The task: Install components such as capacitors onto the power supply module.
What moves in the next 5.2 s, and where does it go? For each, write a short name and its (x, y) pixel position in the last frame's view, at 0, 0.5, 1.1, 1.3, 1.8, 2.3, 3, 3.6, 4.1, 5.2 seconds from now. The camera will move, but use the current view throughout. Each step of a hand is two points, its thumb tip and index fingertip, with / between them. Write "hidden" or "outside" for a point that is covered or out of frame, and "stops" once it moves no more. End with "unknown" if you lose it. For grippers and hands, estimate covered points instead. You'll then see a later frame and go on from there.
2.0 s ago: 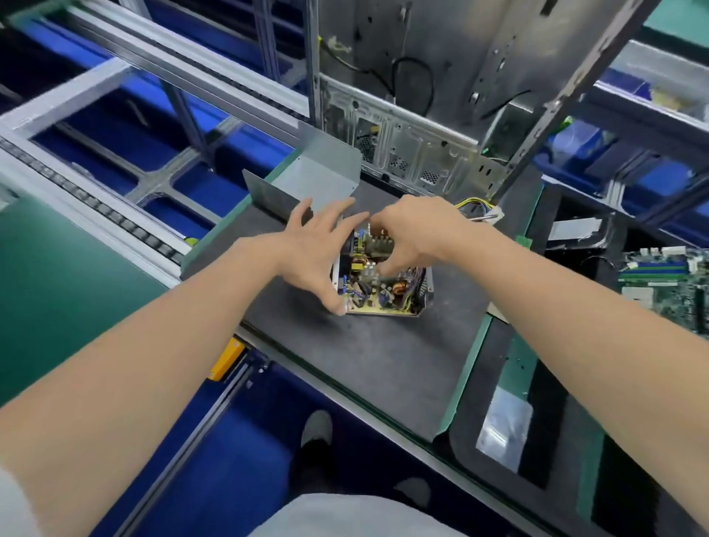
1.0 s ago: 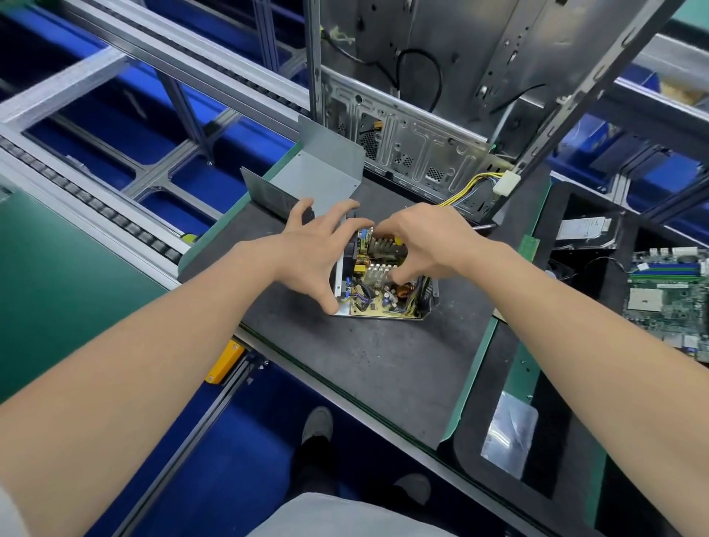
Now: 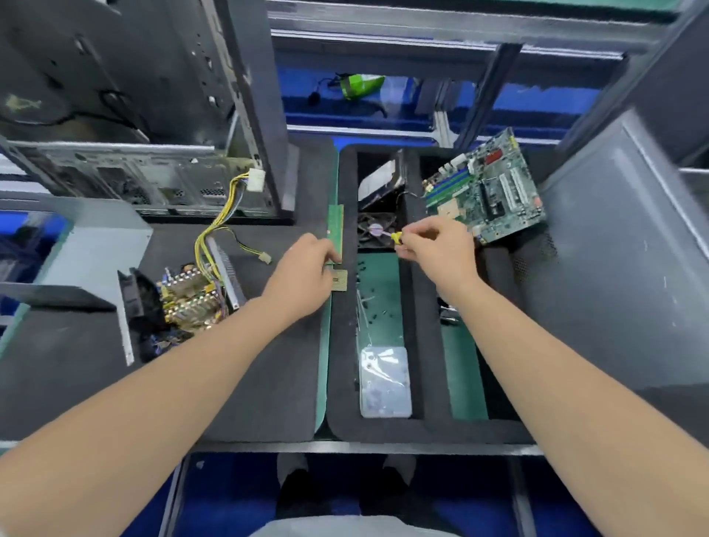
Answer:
yellow and black screwdriver: (397, 237) (388, 264) (374, 251) (370, 252) (371, 255) (377, 255) (347, 207) (239, 232) (177, 246) (189, 223)
left hand: (322, 268)/(336, 263) (298, 279)/(317, 265) (302, 264)/(314, 258) (303, 264)/(315, 258) (304, 267)/(315, 262) (305, 267)/(317, 262) (318, 216)/(323, 210) (184, 219)/(181, 210) (90, 254)/(80, 245) (142, 300)/(138, 285)
right hand: (407, 242)/(407, 241) (371, 272)/(375, 270) (373, 256)/(371, 262) (369, 258)/(371, 261) (371, 267)/(368, 265) (373, 264)/(371, 268) (327, 208)/(328, 230) (206, 205)/(193, 225) (173, 251)/(166, 254) (159, 221)/(182, 228)

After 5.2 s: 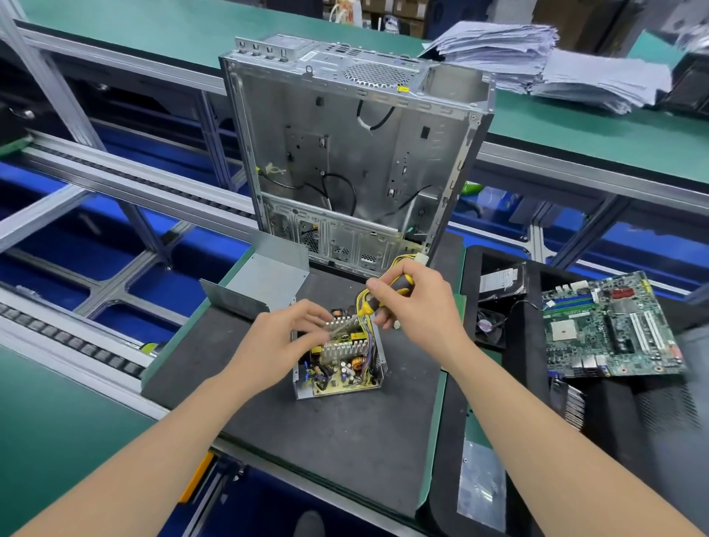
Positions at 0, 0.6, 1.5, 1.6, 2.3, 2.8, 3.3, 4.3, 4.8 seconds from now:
yellow and black screwdriver: (390, 289) (383, 324) (332, 351) (331, 351) (323, 358) (315, 350) (315, 352) stops
left hand: (327, 334)/(331, 323) (331, 391)/(341, 348) (322, 374)/(337, 329) (321, 370)/(337, 328) (319, 364)/(339, 323) (317, 357)/(338, 324) (324, 378)/(324, 358) (321, 374)/(316, 362) (322, 373)/(323, 343)
right hand: (371, 281)/(381, 290) (365, 315)/(382, 320) (322, 367)/(333, 359) (319, 367)/(331, 359) (316, 374)/(323, 366) (293, 365)/(315, 342) (289, 345)/(328, 340) (333, 354)/(314, 359) (290, 330)/(331, 341)

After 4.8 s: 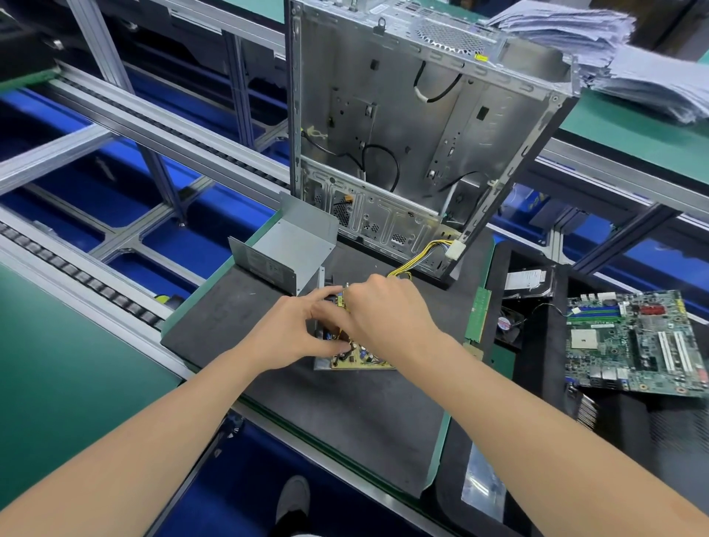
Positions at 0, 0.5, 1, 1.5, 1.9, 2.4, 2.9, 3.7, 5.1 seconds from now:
power supply module with circuit board and wires: (356, 338) (356, 338) (356, 338) (356, 338) (356, 338) (356, 338) (356, 338) (364, 326) (358, 327)
yellow and black screwdriver: (343, 329) (350, 320) (343, 323) (347, 323) (343, 325) (347, 327) (354, 312) (441, 343) (446, 356)
left hand: (346, 347)/(351, 318) (343, 349)/(345, 336) (347, 346)/(350, 329) (344, 347)/(349, 330) (345, 347)/(347, 334) (345, 349)/(344, 332) (336, 322)/(349, 311) (405, 272)/(405, 270) (386, 379)/(428, 329)
right hand: (323, 300)/(366, 317) (342, 321)/(349, 321) (313, 297)/(364, 313) (325, 310)/(357, 307) (324, 309)/(366, 317) (328, 313)/(359, 306) (354, 309)/(372, 311) (428, 359)/(438, 350) (422, 329)/(411, 324)

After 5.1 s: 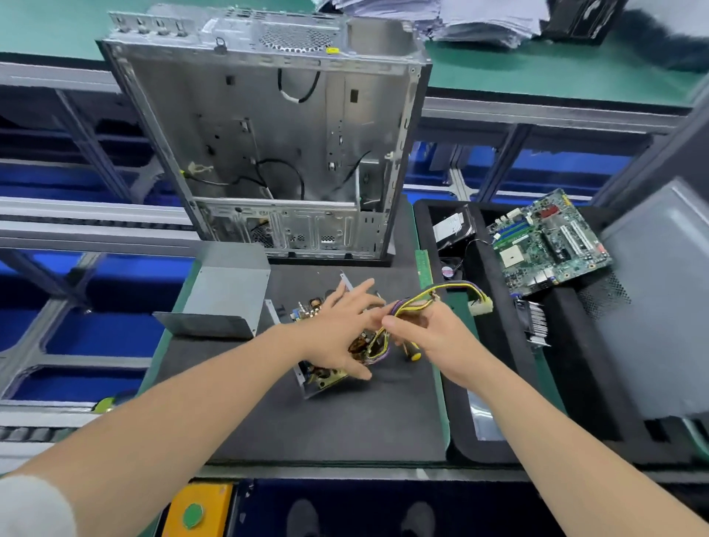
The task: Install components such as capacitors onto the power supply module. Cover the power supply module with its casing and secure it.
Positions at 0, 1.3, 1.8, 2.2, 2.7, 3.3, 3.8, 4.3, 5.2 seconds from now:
power supply module with circuit board and wires: (329, 343) (330, 339) (332, 338) (332, 339) (329, 343) (348, 341) (348, 342) (345, 346) (345, 377)
grey metal power supply cover: (222, 296) (222, 296) (222, 296) (222, 296) (222, 296) (222, 296) (222, 296) (222, 296) (250, 263)
left hand: (373, 374)/(390, 310) (379, 347)/(369, 334) (378, 352)/(375, 324) (381, 346)/(379, 301) (370, 322)/(357, 296) (346, 295)/(329, 297) (310, 295)/(316, 303) (273, 298)/(304, 287) (200, 217)/(219, 224)
right hand: (386, 317)/(374, 316) (385, 297)/(389, 301) (381, 321)/(381, 297) (377, 313)/(385, 311) (366, 327)/(371, 311) (386, 298)/(381, 294) (384, 292)/(374, 293) (376, 292)/(367, 294) (325, 252)/(327, 237)

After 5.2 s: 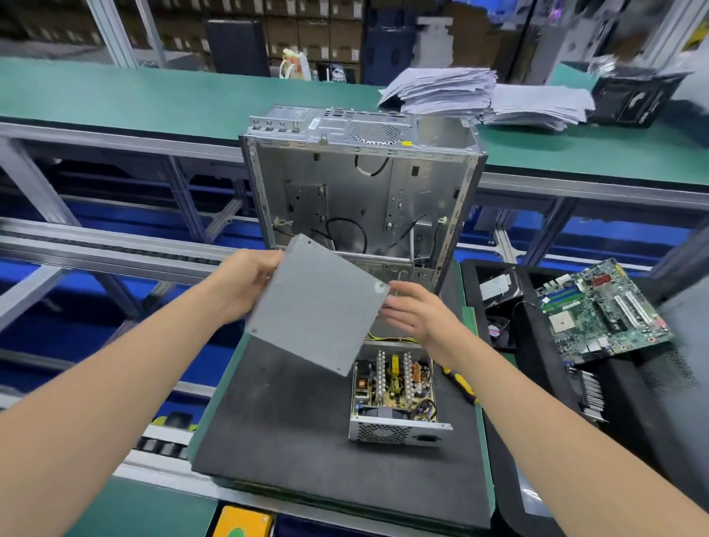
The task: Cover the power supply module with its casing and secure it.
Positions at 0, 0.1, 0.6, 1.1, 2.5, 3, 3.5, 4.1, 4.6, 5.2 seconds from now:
power supply module with circuit board and wires: (394, 393) (394, 393) (394, 393) (394, 393) (394, 393) (413, 407) (411, 398) (415, 389) (394, 388) (382, 389)
grey metal power supply cover: (318, 304) (337, 300) (400, 343) (399, 364) (397, 376) (398, 383) (398, 383) (397, 383) (376, 381) (372, 380)
left hand: (287, 264)/(301, 270) (297, 275)/(315, 277) (362, 318)/(368, 352) (370, 355)/(374, 361) (365, 367)/(362, 381) (379, 358)/(364, 378) (367, 340)/(360, 351) (356, 351)/(369, 392) (340, 371)/(353, 378) (328, 370)/(338, 375)
right hand: (384, 301)/(385, 287) (397, 294)/(380, 294) (442, 335)/(431, 339) (439, 366)/(428, 365) (434, 370)/(427, 372) (427, 370)/(432, 377) (436, 348)/(428, 351) (422, 335)/(418, 354) (414, 344)/(409, 360) (392, 339)/(406, 354)

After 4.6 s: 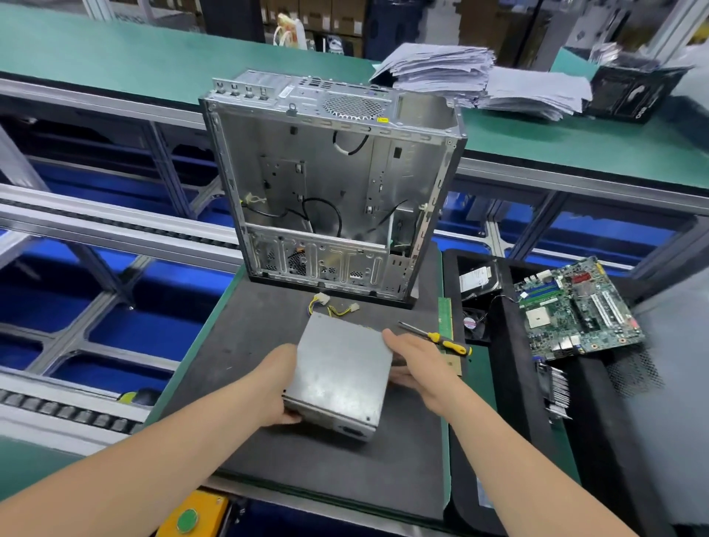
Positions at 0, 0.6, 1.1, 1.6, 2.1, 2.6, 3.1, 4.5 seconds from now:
power supply module with circuit board and wires: (338, 384) (331, 383) (332, 375) (313, 339) (299, 341) (293, 338) (294, 340) (286, 337)
grey metal power supply cover: (340, 370) (337, 369) (339, 366) (325, 338) (315, 345) stops
left hand: (303, 358)/(316, 366) (291, 356)/(301, 361) (288, 317)/(289, 336) (285, 318)/(281, 296) (285, 326)/(267, 302) (291, 349)/(259, 344) (277, 364)/(278, 359) (282, 319)/(277, 302)
right hand: (382, 334)/(377, 350) (361, 327)/(374, 344) (351, 308)/(365, 334) (358, 309)/(375, 343) (352, 312)/(349, 317) (356, 311)/(349, 318) (352, 310)/(347, 318) (352, 322)/(343, 328)

